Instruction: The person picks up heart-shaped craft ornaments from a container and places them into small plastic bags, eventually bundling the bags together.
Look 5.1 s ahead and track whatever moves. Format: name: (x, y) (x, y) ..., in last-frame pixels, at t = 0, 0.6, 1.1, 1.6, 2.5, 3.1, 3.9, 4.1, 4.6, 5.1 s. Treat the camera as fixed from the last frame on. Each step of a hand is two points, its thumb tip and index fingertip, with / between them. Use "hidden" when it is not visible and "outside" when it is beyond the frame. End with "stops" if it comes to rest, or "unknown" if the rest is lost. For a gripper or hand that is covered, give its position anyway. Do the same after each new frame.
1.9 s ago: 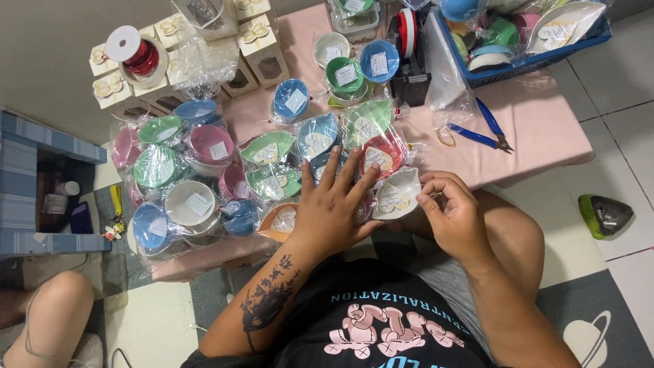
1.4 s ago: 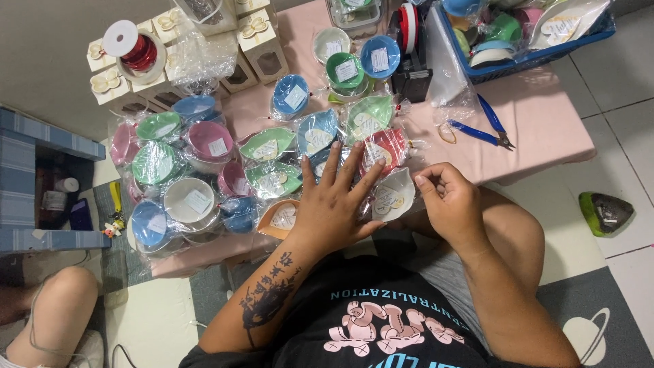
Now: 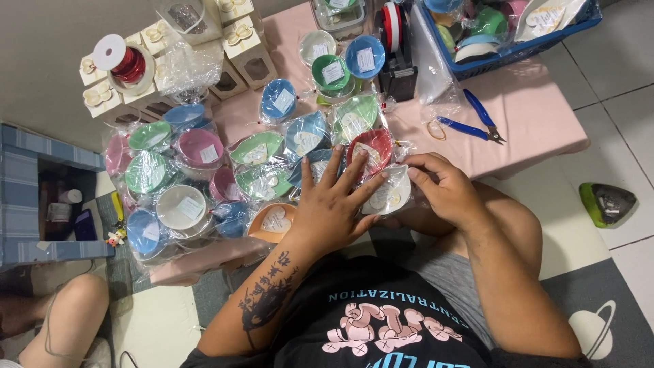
large clear bag of colorful leaf-shaped dishes: (321, 172) (321, 172) (321, 172) (328, 186) (352, 191) (357, 127) (332, 118) (337, 115) (358, 108) (355, 165)
left hand: (378, 215)/(385, 173) (380, 218)/(383, 166) (335, 150)/(330, 109) (342, 159)/(327, 114) (370, 136)/(347, 125) (293, 132)/(277, 58) (273, 136)/(259, 77) (278, 145)/(259, 87) (283, 118)/(271, 70) (398, 78)/(394, 67)
right hand: (408, 171)/(402, 162) (407, 172)/(403, 169) (460, 203)/(449, 217) (375, 223)/(362, 222) (444, 190)/(452, 182) (447, 117)/(481, 75) (420, 70)/(416, 56) (414, 110)/(433, 32) (439, 116)/(453, 65) (449, 176)/(452, 160)

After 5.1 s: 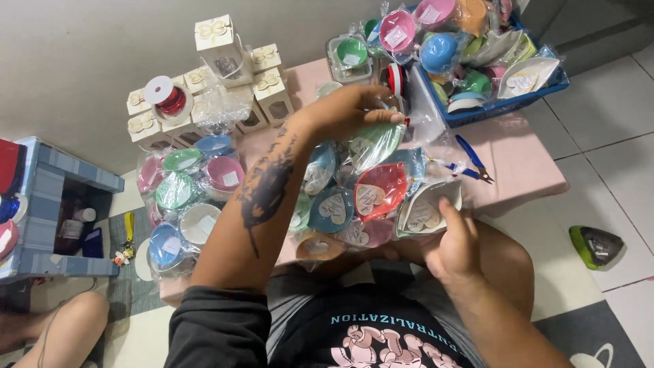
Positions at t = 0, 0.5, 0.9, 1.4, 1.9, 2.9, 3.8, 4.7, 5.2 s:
large clear bag of colorful leaf-shaped dishes: (363, 189) (358, 192) (340, 186) stops
wrapped white leaf-shaped dish with heart tag: (527, 79) (527, 79) (527, 79) (527, 79) (527, 79) (537, 68) (453, 185) (414, 198) (409, 201)
left hand: (402, 118)/(398, 110) (414, 183)/(418, 147) (398, 246)/(398, 189) (399, 237)/(402, 182) (401, 222)/(406, 188) (401, 220)/(409, 181) (398, 219)/(399, 178) (400, 219)/(400, 177) (403, 222)/(400, 178)
right hand: (445, 204)/(447, 190) (424, 209)/(446, 203) (417, 211)/(432, 211) (413, 200)/(418, 188) (421, 181)/(417, 179) (558, 62)/(565, 53) (439, 190)/(489, 157) (426, 190)/(427, 167) (429, 204)/(440, 169)

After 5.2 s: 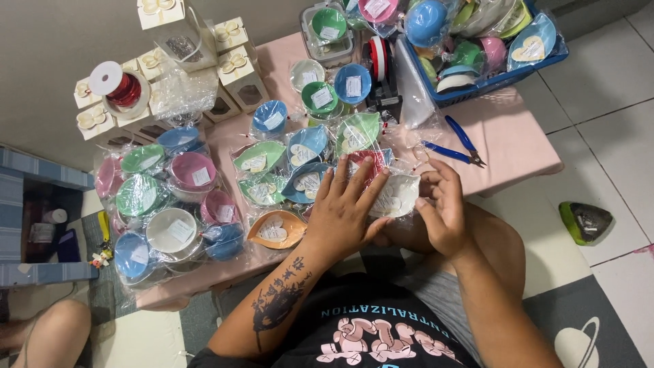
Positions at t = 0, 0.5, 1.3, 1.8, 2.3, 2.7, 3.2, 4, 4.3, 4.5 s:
wrapped white leaf-shaped dish with heart tag: (396, 195) (391, 195) hidden hidden hidden (376, 205) stops
left hand: (390, 220)/(386, 172) (391, 219)/(387, 171) (393, 214)/(398, 209) (397, 208)/(399, 201) (402, 205)/(406, 194) (369, 243)/(382, 181) (371, 238)/(381, 180) (372, 183)/(352, 136) (372, 181)/(355, 135) (371, 184)/(359, 138)
right hand: (418, 199)/(429, 160) (401, 215)/(401, 199) (401, 211)/(404, 205) (425, 201)/(424, 191) (401, 213)/(405, 193) (390, 218)/(399, 190) (385, 186)/(385, 162) (381, 146)/(378, 124) (378, 147)/(369, 127) (380, 144)/(370, 117)

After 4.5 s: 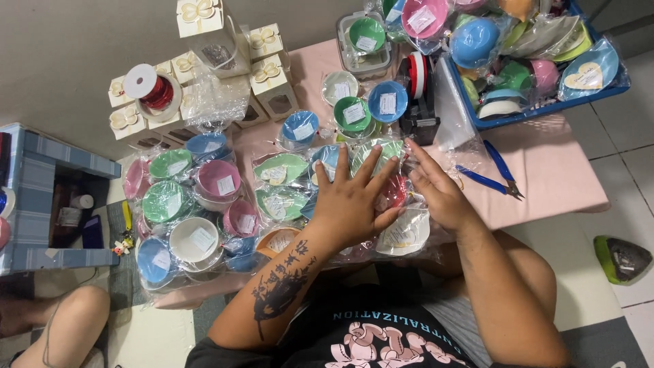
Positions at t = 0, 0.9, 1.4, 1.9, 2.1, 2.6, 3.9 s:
large clear bag of colorful leaf-shaped dishes: (341, 202) (341, 202) (341, 202) (343, 205) (342, 204) (342, 201) (386, 196)
wrapped white leaf-shaped dish with heart tag: (404, 232) (404, 232) (404, 232) (404, 232) (401, 232) (401, 229) (467, 243)
left hand: (401, 210)/(392, 159) (405, 194)/(395, 146) (407, 193)/(395, 144) (385, 158)/(374, 137) (390, 146)/(375, 137) (384, 134)/(383, 136) (234, 163)/(247, 155)
right hand: (414, 169)/(405, 138) (412, 173)/(399, 152) (409, 170)/(402, 157) (411, 161)/(409, 162) (405, 162)/(402, 163) (435, 171)/(425, 158) (472, 204)/(502, 147)

